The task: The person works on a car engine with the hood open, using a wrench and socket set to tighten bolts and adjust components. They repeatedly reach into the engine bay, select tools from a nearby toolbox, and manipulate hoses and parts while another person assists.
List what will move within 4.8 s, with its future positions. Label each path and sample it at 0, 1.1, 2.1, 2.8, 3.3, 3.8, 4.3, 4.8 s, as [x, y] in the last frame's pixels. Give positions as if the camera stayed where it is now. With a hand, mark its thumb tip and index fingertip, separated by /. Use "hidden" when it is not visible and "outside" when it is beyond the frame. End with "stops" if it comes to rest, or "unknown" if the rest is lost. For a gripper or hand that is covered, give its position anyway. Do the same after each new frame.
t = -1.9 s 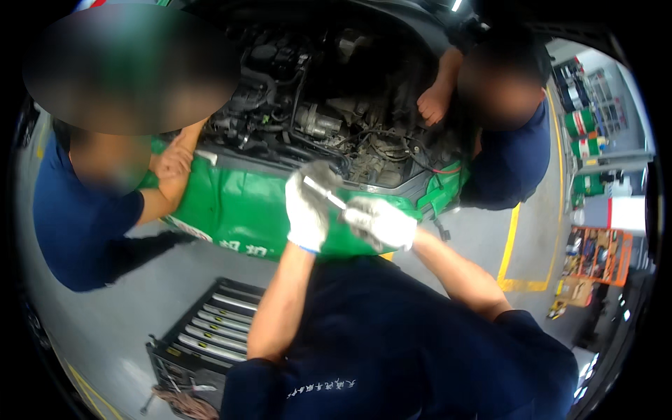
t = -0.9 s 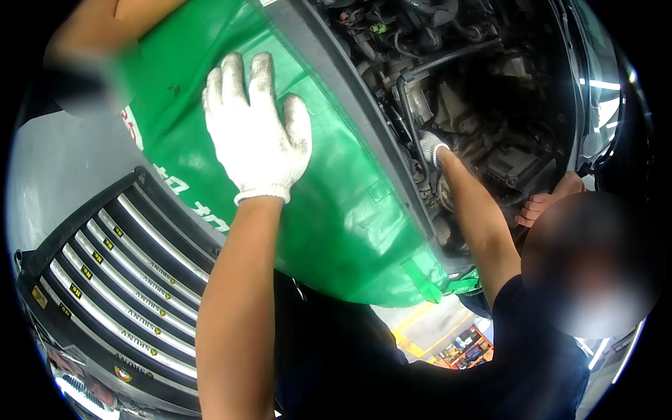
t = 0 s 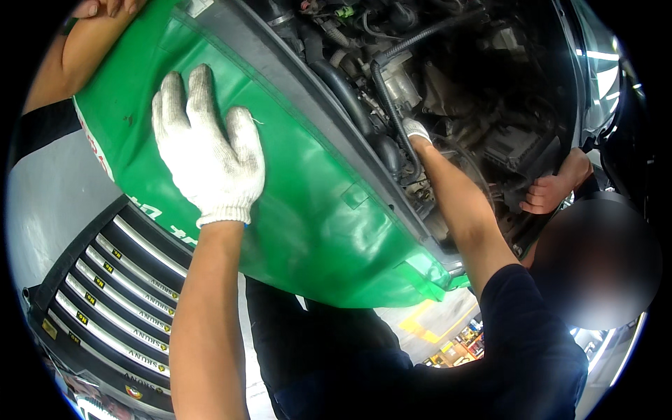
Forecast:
tool cart drawer of sockets: [113, 354] [113, 354] [113, 354] [113, 354] [113, 354] [113, 354] [127, 373] [137, 358]
left hand: [231, 109]/[205, 67] [239, 107]/[207, 66] [230, 112]/[206, 65] [213, 184]/[188, 146] [147, 399]/[125, 398] [141, 393]/[119, 389] stops
right hand: [397, 130]/[400, 128] [401, 119]/[405, 119] [410, 131]/[411, 125] [393, 340]/[391, 334] [215, 356]/[210, 338] [84, 306]/[84, 290] [72, 312]/[74, 286] [91, 296]/[104, 271]

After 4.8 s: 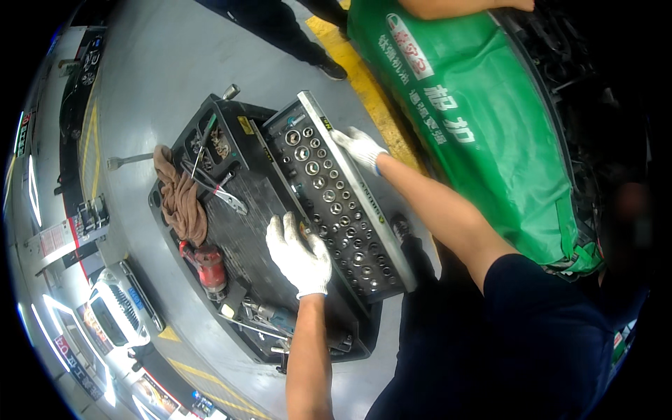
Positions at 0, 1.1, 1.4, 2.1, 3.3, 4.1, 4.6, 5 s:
ratchet wrench with dark handle: hidden [332, 195] [469, 187] [545, 258] [568, 168] [546, 164] [555, 168] [575, 192]
tool cart drawer of sockets: [338, 202] [378, 183] [378, 183] [386, 227] [411, 118] hidden hidden hidden
left hand: [306, 234]/[288, 216] [305, 229]/[288, 212] [304, 228]/[287, 209] [395, 200]/[382, 181] [510, 66]/[493, 48] [508, 68]/[494, 49] [504, 65]/[483, 46] [563, 115]/[563, 109]
right hand: [332, 132]/[342, 133] [346, 190]/[346, 186] [460, 201]/[463, 183] [540, 273]/[550, 234] [568, 161]/[571, 163] [549, 156]/[550, 157] [553, 160]/[553, 162] [565, 204]/[578, 200]

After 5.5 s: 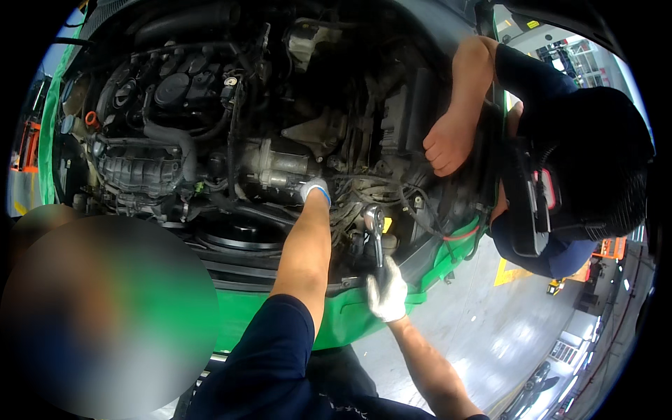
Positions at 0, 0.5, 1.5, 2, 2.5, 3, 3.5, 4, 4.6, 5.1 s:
chrome extension bar with socket: hidden hidden [306, 225] outside outside outside hidden outside outside [302, 277]
ratchet wrench with dark handle: [378, 246] [373, 252] [382, 244] [438, 367] outside outside outside outside outside [385, 328]
left hand: [324, 198]/[321, 192] [316, 192]/[311, 186] [332, 222]/[343, 225] [421, 417]/[404, 403] outside outside unknown
right hand: [372, 277]/[388, 256] [368, 278]/[382, 258] [379, 285]/[394, 259] [430, 383]/[456, 331] outside/[495, 383] outside/[473, 413] outside outside outside [377, 315]/[377, 324]

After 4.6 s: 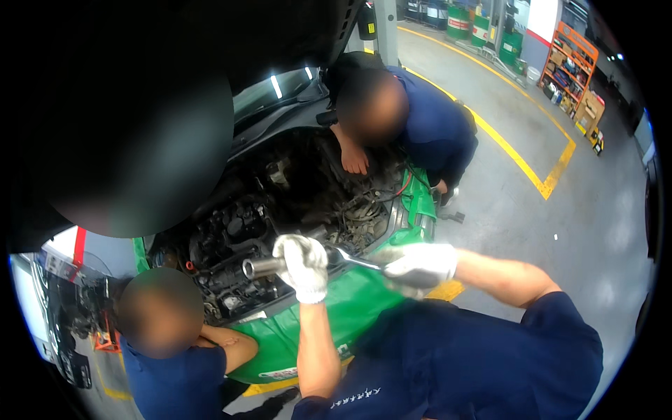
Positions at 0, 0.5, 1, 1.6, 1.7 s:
chrome extension bar with socket: [281, 265] [323, 247] [328, 246] hidden hidden
ratchet wrench with dark handle: [378, 268] [374, 242] [346, 226] hidden hidden
left hand: [285, 241]/[301, 251] [291, 312]/[284, 329] stops
right hand: [387, 278]/[369, 266] [364, 239]/[369, 243] [337, 229]/[340, 228] [316, 230]/[314, 230] [315, 230]/[313, 231]

